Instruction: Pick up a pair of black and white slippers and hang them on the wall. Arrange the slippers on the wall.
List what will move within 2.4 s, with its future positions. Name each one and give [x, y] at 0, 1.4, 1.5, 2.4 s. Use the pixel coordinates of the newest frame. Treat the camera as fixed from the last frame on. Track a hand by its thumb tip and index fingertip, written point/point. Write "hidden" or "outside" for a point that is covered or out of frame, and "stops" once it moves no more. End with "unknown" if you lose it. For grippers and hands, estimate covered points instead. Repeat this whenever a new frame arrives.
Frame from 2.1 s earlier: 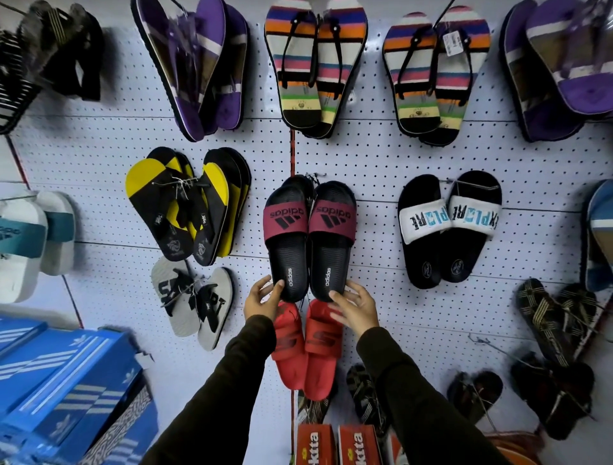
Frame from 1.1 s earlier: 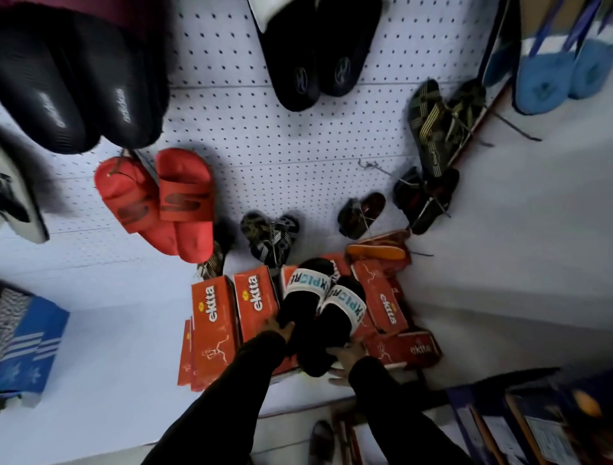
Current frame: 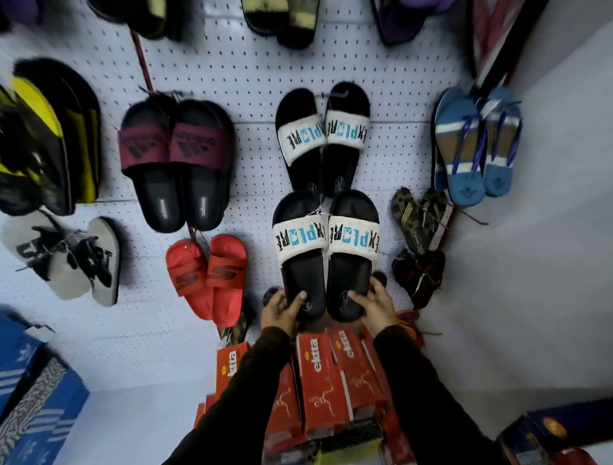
black and white Explore slipper pair: [326, 252] [351, 124] [348, 123] [304, 120]
left hand: [303, 297]/[302, 292] [325, 158]/[306, 128] [330, 157]/[315, 128] [229, 160]/[217, 131]
right hand: [347, 296]/[357, 278] [367, 153]/[383, 123] [362, 150]/[373, 121] [268, 151]/[273, 119]

